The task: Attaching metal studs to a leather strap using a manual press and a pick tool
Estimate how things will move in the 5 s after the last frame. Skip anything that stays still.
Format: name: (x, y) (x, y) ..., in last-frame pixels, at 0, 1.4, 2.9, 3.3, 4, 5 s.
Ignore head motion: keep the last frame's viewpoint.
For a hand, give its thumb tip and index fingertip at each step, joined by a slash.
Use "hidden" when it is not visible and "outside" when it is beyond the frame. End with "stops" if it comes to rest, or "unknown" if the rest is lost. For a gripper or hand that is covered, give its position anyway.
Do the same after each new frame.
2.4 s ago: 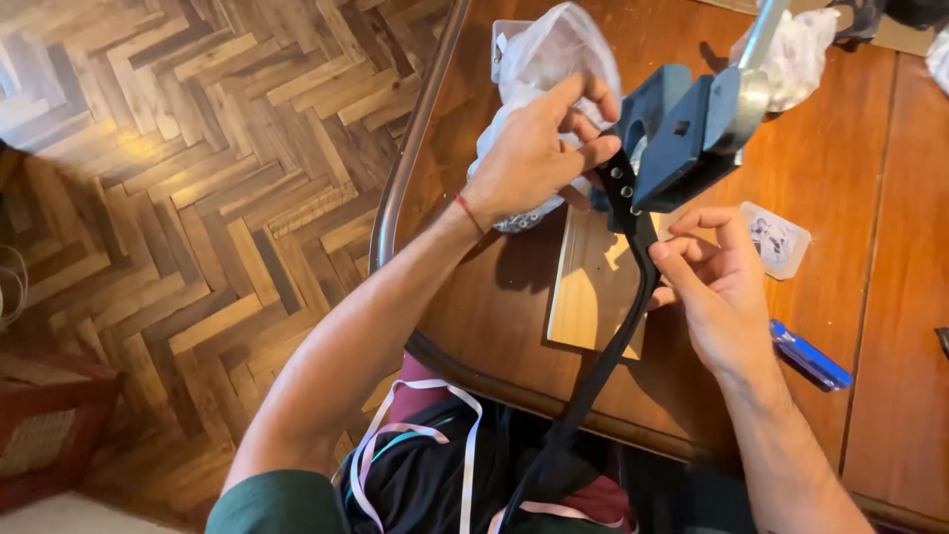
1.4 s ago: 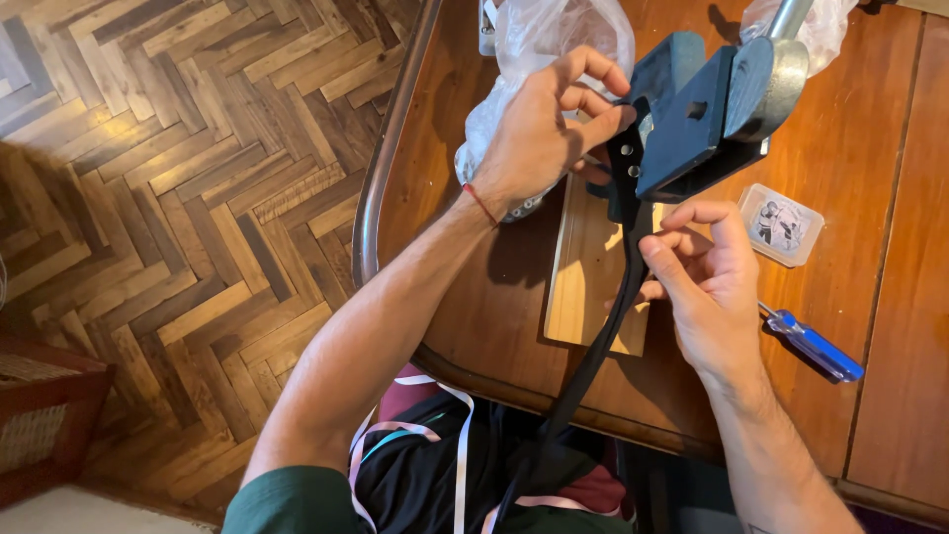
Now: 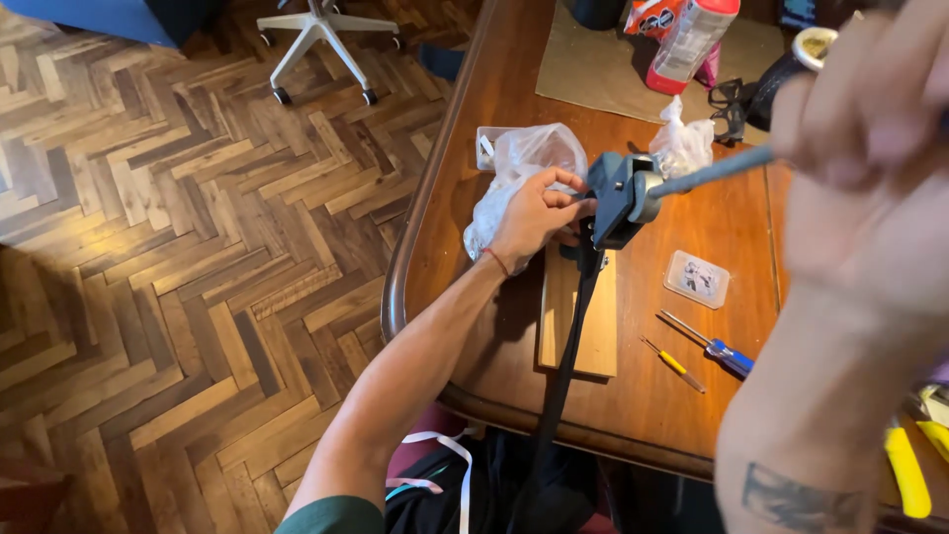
black studded leather strap: (589, 267) (598, 276) (584, 305) (545, 367) (499, 516) outside
metal lever of the hand press: (719, 171) (749, 185) (683, 76) (683, 76) (683, 76) hidden
left hand: (597, 202)/(583, 195) (602, 211)/(594, 204) (559, 252)/(551, 239) (529, 314)/(524, 285) (445, 459)/(455, 454) outside/(461, 485)
right hand: outside (835, 125)/(813, 121) (598, 300)/(595, 296) (550, 371)/(546, 362) (503, 513)/(518, 523) outside

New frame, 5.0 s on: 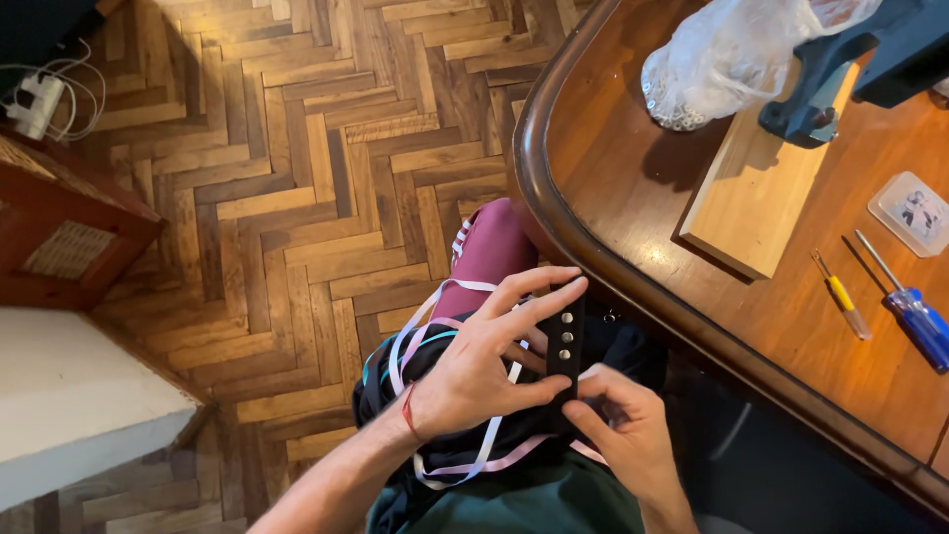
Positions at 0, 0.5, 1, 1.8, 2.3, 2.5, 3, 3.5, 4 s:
black studded leather strap: (564, 371) (564, 385) (541, 392) (536, 382) (538, 363) stops
yellow-handled pick tool: (842, 295) (842, 295) (842, 295) (842, 295) (880, 318) (697, 412) (586, 417) (575, 414) (568, 412)
left hand: (561, 382)/(583, 287) (550, 390)/(534, 289) (541, 407)/(539, 350) (537, 398)/(528, 315) (543, 384)/(534, 307) stops
right hand: (569, 398)/(574, 406) (557, 371)/(551, 359) (541, 411)/(544, 356) (711, 361)/(718, 359) (869, 338)/(884, 336) (700, 430)/(717, 414) (581, 426)/(599, 413) (566, 423)/(583, 410) (560, 418)/(573, 407)

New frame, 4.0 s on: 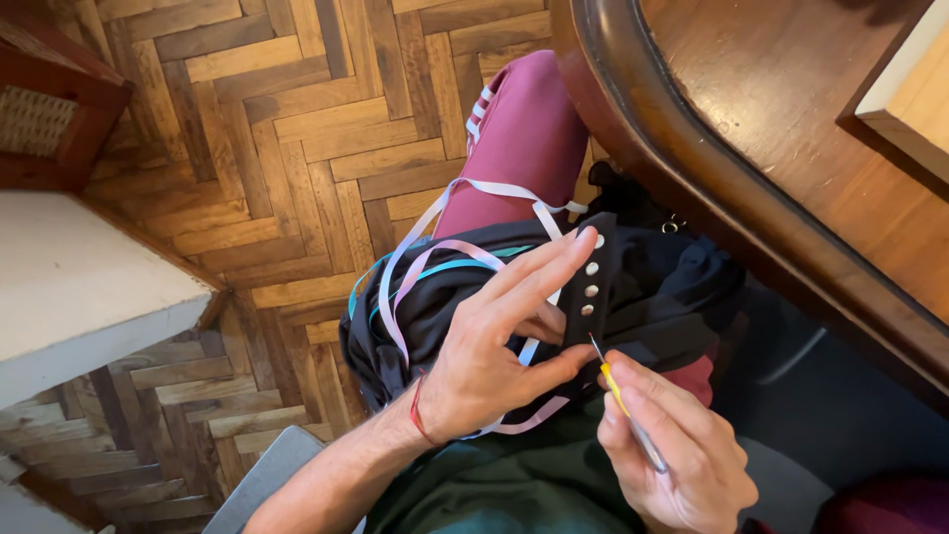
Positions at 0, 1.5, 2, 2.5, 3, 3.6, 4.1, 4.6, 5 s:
black studded leather strap: (584, 323) (593, 331) (576, 325) (570, 302) (544, 325) (540, 368) (550, 369) (555, 374) (572, 376)
yellow-handled pick tool: (620, 395) (653, 416) outside outside stops
left hand: (584, 351)/(589, 246) (597, 356)/(593, 247) (579, 353)/(571, 230) (583, 341)/(562, 202) (559, 369)/(530, 205) (556, 413)/(526, 242) (569, 416)/(535, 242) (572, 419)/(535, 249) (584, 416)/(556, 250)
right hand: (606, 397)/(628, 387) (651, 434)/(673, 423) outside outside outside outside outside outside outside

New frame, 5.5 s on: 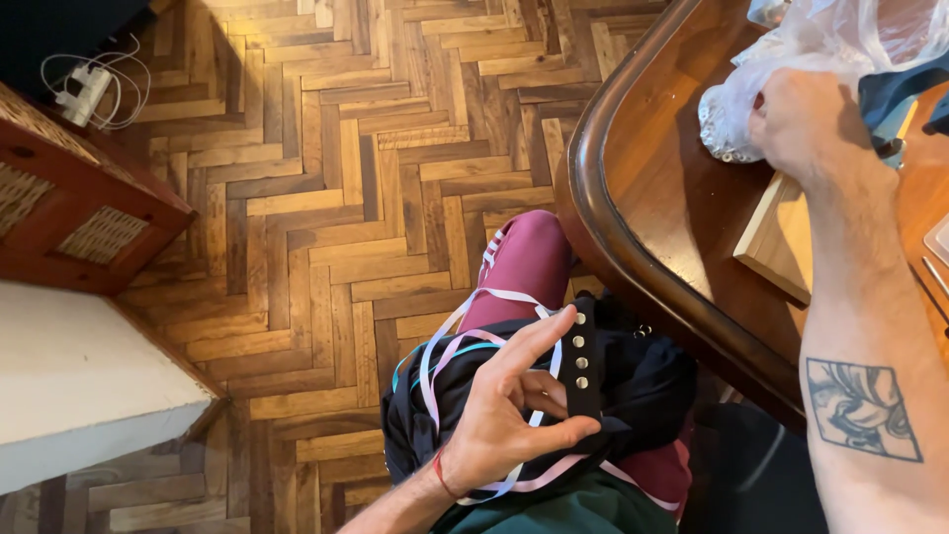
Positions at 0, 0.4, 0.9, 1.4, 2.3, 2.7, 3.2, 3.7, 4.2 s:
black studded leather strap: (583, 395) (583, 398) (586, 402) (597, 406) (619, 417) (633, 429) (627, 428) stops
left hand: (593, 428)/(571, 313) (594, 431)/(571, 316) (596, 436)/(577, 320) (607, 444)/(587, 319) (631, 446)/(621, 331) (639, 456)/(638, 351) (634, 447)/(634, 344) (625, 445)/(634, 342) (627, 449)/(640, 355)
right hand: (763, 118)/(774, 139) (766, 122)/(773, 116) (769, 128)/(782, 128) (824, 132)/(807, 103) (642, 406)/(645, 397) (647, 413)/(640, 416) (628, 416)/(636, 436) (634, 420)/(627, 437) (632, 438)/(612, 434)

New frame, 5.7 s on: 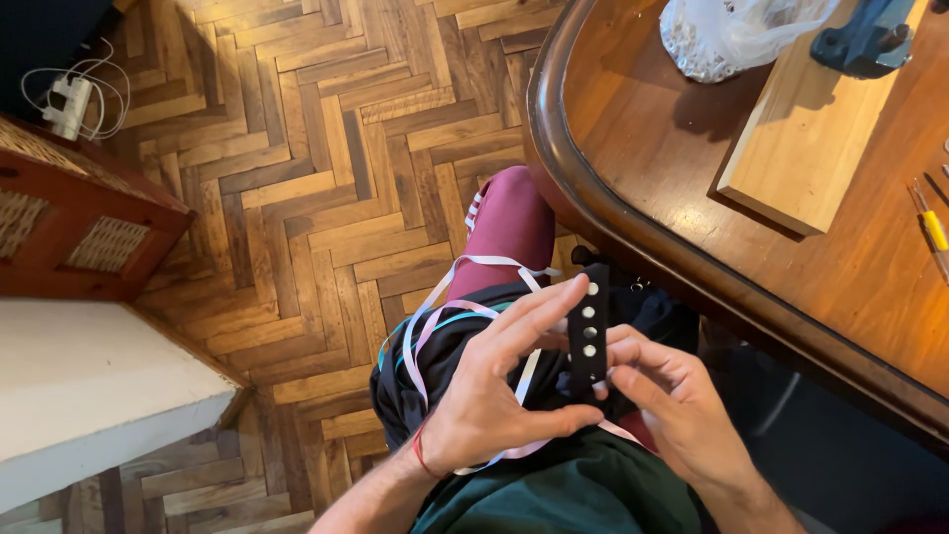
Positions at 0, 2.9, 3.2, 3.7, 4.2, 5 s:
black studded leather strap: (589, 363) (419, 312) (431, 327) (463, 361) (469, 371) (504, 361)
small metal stud cap: hidden hidden hidden (477, 381) (483, 391) (507, 387)
left hand: (601, 413)/(580, 283) (430, 325)/(337, 281) (453, 338)/(366, 299) (474, 362)/(404, 348) (475, 380)/(434, 385) (507, 409)/(467, 376)
right hand: (612, 367)/(598, 387) outside (483, 357)/(479, 355) (486, 389)/(491, 384) (490, 389)/(495, 384) (527, 386)/(520, 369)

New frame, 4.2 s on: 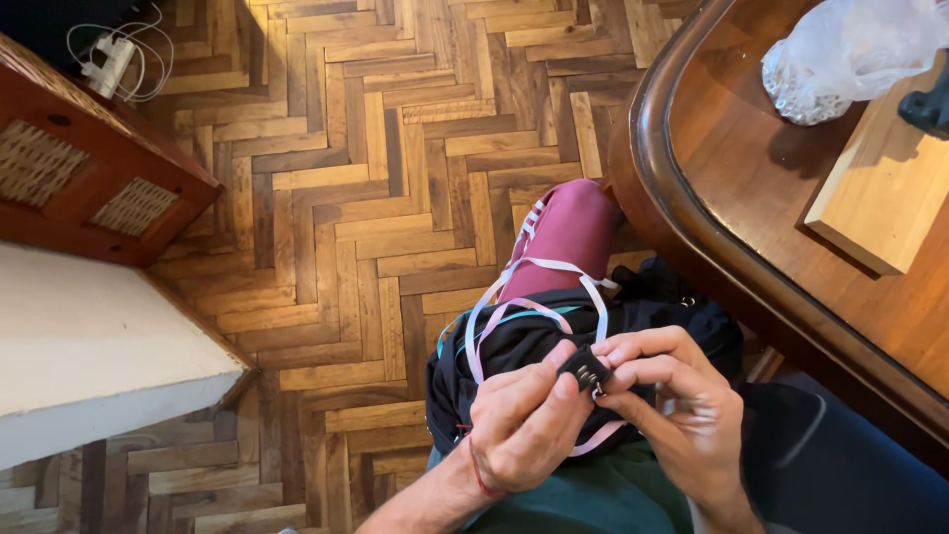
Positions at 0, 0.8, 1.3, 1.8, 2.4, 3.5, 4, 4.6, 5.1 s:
black studded leather strap: (586, 371) (617, 365) (617, 371) (620, 373) (644, 399) (673, 404) (822, 375) (921, 195) (915, 166)
small metal stud cap: (596, 392) (614, 391) (624, 390) (632, 393) (656, 429) (683, 426) (789, 384) hidden hidden
left hand: (584, 381)/(566, 379) (630, 410)/(606, 374) (612, 382)/(599, 319) (622, 401)/(608, 314) (648, 421)/(607, 337) (674, 420)/(640, 350) (836, 383)/(875, 355) outside outside
right hand: (602, 391)/(611, 387) (623, 393)/(620, 376) (633, 393)/(661, 388) (643, 399)/(646, 390) (661, 432)/(668, 427) (689, 435)/(701, 389) (783, 392)/(780, 397) (924, 209)/(901, 201) (869, 193)/(903, 164)

